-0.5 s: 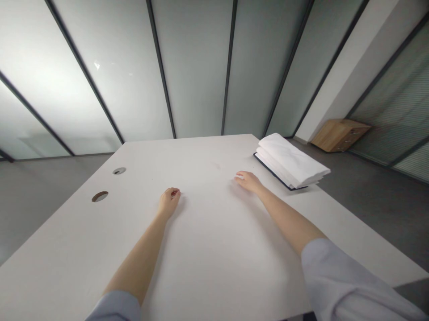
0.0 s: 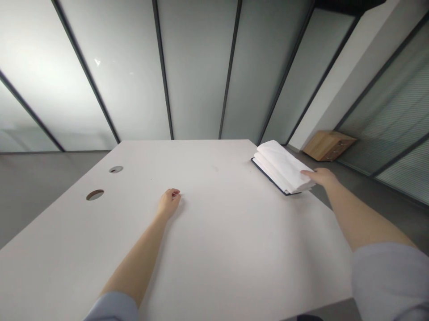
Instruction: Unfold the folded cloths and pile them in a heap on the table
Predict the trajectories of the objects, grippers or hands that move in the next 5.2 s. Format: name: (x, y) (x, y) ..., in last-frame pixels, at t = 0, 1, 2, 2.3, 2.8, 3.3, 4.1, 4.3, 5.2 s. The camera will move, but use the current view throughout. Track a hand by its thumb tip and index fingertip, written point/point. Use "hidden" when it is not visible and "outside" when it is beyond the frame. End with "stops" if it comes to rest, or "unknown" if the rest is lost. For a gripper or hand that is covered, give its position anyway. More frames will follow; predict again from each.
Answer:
white cloth: (266, 170) (218, 183) (212, 182) (199, 183) (197, 187) (182, 191) (189, 193) (190, 193) (194, 191)
left hand: (178, 195)/(180, 194) (202, 208)/(203, 197) (205, 213)/(206, 204) (202, 211)/(192, 194) (177, 186)/(181, 185) (142, 188)/(130, 181) (187, 200)/(174, 190) (187, 200)/(176, 188) (175, 195)/(173, 202)

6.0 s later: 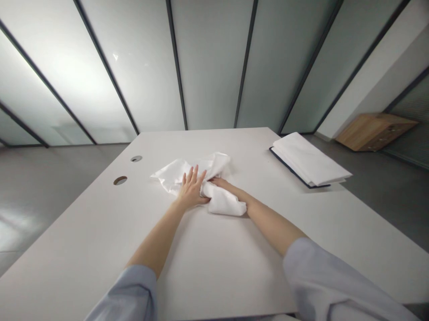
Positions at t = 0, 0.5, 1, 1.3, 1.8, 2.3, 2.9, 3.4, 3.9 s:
white cloth: (203, 180) (197, 179) (121, 184) (120, 189) stops
white cloth: (310, 158) (310, 158) (310, 158) (310, 158) (310, 158) (304, 156) (226, 175) (221, 178) (218, 185)
left hand: (208, 199)/(205, 173) (198, 190)/(199, 184) (144, 179)/(137, 167) (157, 184)/(147, 172) (199, 189)/(194, 181) (200, 189)/(194, 181) (204, 187)/(198, 177) (208, 197)/(206, 187) (187, 176)/(192, 178)

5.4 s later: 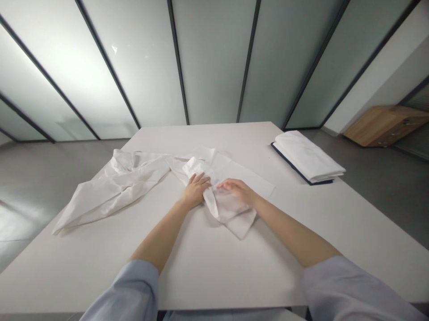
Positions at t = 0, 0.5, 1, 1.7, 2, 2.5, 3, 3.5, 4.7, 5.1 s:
white cloth: (221, 185) (219, 185) (224, 178) (220, 191) (218, 184) (139, 136) (122, 176) stops
white cloth: (309, 154) (309, 154) (309, 154) (309, 154) (309, 154) (309, 154) (309, 154) (309, 154) (241, 169) (222, 172)
left hand: (203, 192)/(212, 186) (189, 181)/(191, 177) (200, 186)/(194, 189) (217, 204)/(221, 184) (214, 189)/(215, 184) (134, 149)/(123, 146) (166, 174)/(153, 161) (198, 186)/(193, 178) (199, 186)/(194, 178) (217, 197)/(214, 185)
right hand: (223, 189)/(217, 191) (238, 181)/(237, 175) (248, 170)/(250, 168) (233, 188)/(232, 192) (264, 170)/(261, 173) (260, 171)/(258, 174) (257, 172)/(256, 174) (263, 168)/(262, 170) (228, 188)/(225, 182) (224, 189)/(226, 181)

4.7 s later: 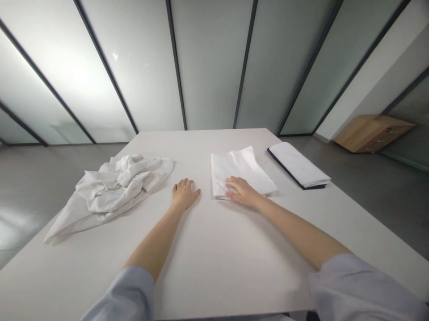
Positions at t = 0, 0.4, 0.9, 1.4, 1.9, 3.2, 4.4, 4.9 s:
white cloth: (239, 173) (221, 176) (215, 178) (197, 172) (223, 180) (221, 189) (224, 199) (199, 166)
left hand: (197, 190)/(192, 182) (216, 201)/(213, 189) (199, 185)/(197, 191) (172, 176)/(170, 169) (199, 189)/(196, 182) (197, 189)/(199, 189) (209, 202)/(217, 191) (181, 171)/(185, 157)
right hand: (227, 192)/(224, 185) (223, 193)/(224, 185) (247, 175)/(245, 180) (225, 194)/(223, 185) (253, 177)/(257, 172) (233, 182)/(229, 181) (253, 173)/(248, 178) (258, 173)/(256, 177)

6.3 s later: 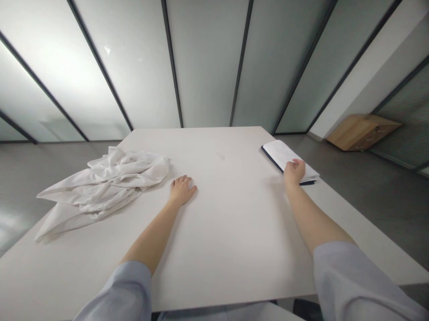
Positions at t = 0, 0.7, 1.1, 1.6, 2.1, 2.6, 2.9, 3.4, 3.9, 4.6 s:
white cloth: (285, 157) (244, 162) (211, 175) (214, 174) (210, 176) (213, 170) (218, 175) (217, 176) (215, 174) (213, 182)
left hand: (193, 187)/(191, 180) (194, 187)/(192, 180) (201, 190)/(201, 180) (207, 195)/(207, 192) (198, 187)/(200, 188) (172, 178)/(165, 169) (196, 185)/(196, 177) (197, 186)/(193, 178) (200, 188)/(197, 171) (197, 194)/(194, 196)

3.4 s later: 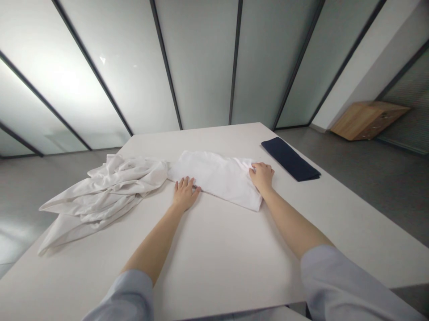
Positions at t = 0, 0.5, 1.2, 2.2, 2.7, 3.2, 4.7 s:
white cloth: (217, 177) (214, 175) (213, 183) (216, 188) (156, 150) (119, 177) (110, 184)
navy blue cloth: (290, 159) (290, 159) (290, 159) (290, 159) (290, 159) (290, 159) (278, 155)
left hand: (198, 188)/(194, 180) (201, 190)/(197, 173) (198, 196)/(195, 198) (206, 199)/(208, 190) (146, 150)/(142, 141) (127, 181)/(113, 169) (203, 191)/(202, 184)
right hand: (250, 170)/(249, 168) (227, 183)/(219, 183) (226, 181)/(226, 176) (241, 167)/(234, 176) (250, 167)/(247, 170) (248, 168)/(245, 171) (274, 172)/(278, 168)

